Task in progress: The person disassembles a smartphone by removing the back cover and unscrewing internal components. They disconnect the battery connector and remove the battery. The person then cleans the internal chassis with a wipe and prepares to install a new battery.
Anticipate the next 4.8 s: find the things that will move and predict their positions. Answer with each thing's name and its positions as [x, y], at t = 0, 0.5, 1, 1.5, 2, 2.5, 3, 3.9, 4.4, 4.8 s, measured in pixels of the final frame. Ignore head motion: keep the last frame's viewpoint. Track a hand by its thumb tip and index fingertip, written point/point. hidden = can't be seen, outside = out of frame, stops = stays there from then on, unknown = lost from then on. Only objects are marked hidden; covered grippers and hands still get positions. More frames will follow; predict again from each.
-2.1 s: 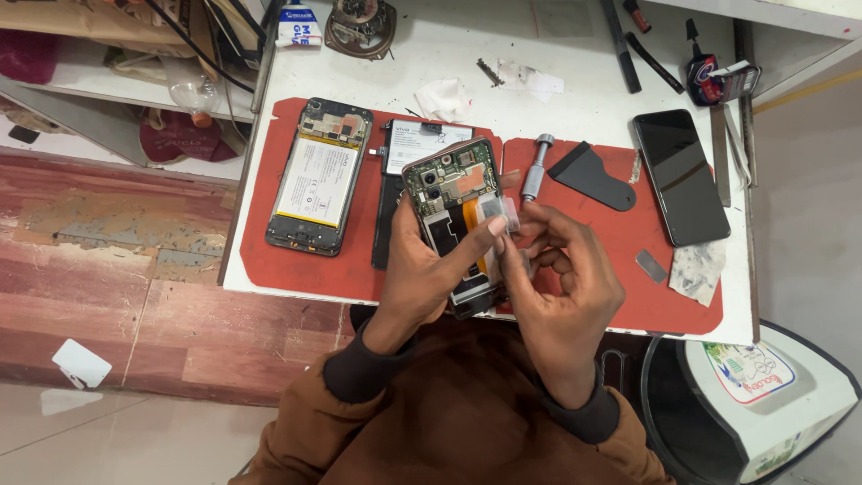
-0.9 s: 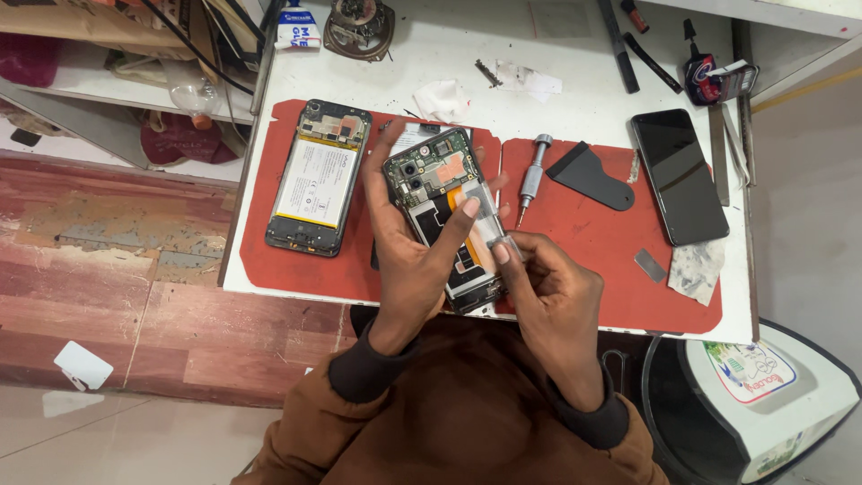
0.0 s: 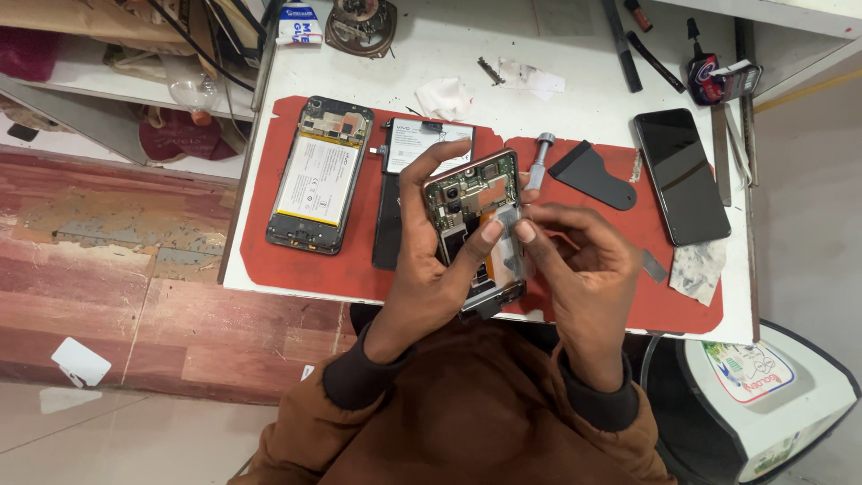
open smartphone chassis with orange flex cable: [478, 232] [474, 230] [476, 233] [478, 245] [476, 248] [461, 243] [444, 237] [439, 232] stops
left hand: [495, 224]/[461, 149] [486, 208]/[460, 146] [490, 217]/[455, 146] [510, 271]/[473, 163] [512, 247]/[485, 170] [494, 229]/[460, 150] [473, 209]/[440, 142] [476, 216]/[405, 124] [483, 216]/[435, 134] [477, 214]/[434, 131]
right hand: [524, 229]/[530, 211] [517, 245]/[522, 235] [516, 236]/[525, 221] [521, 231]/[533, 219] [533, 241]/[540, 229] [532, 243]/[542, 219] [495, 262]/[524, 217] [505, 259]/[525, 236] [502, 257]/[503, 241] [503, 254]/[513, 223]

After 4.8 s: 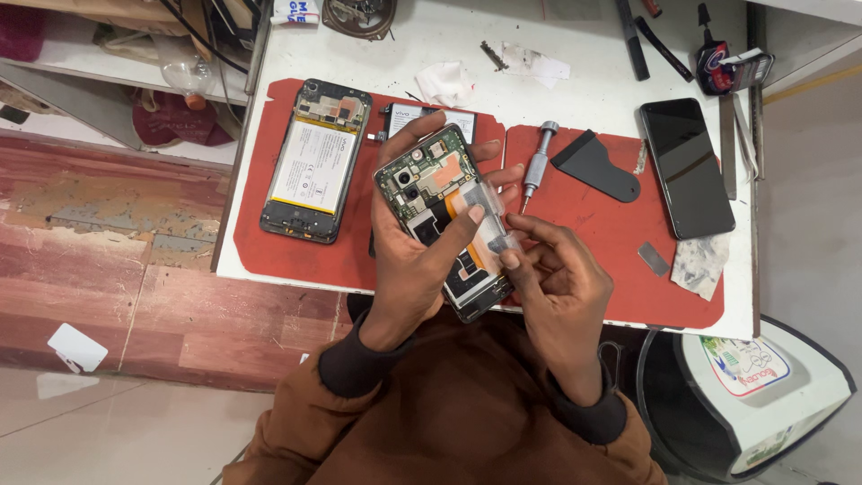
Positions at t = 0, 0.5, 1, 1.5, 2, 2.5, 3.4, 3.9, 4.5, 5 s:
open smartphone chassis with orange flex cable: [446, 222] [473, 219] [505, 223] [506, 225] [511, 226] [508, 228] [509, 229] [507, 229] [508, 230] [513, 224]
left hand: [481, 208]/[438, 121] [461, 197]/[456, 113] [502, 211]/[445, 139] [502, 205]/[489, 191] [496, 207]/[490, 190] [483, 185]/[490, 185] [478, 212]/[495, 198] [478, 221]/[494, 210] [500, 249]/[506, 229] [503, 250]/[509, 223]
right hand: [506, 250]/[517, 218] [520, 248]/[522, 221] [539, 247]/[531, 228] [524, 258]/[533, 233] [523, 267]/[538, 247] [523, 263]/[538, 240] [530, 259]/[537, 237] [528, 258]/[538, 238] [532, 256]/[541, 236] [536, 254]/[548, 232]

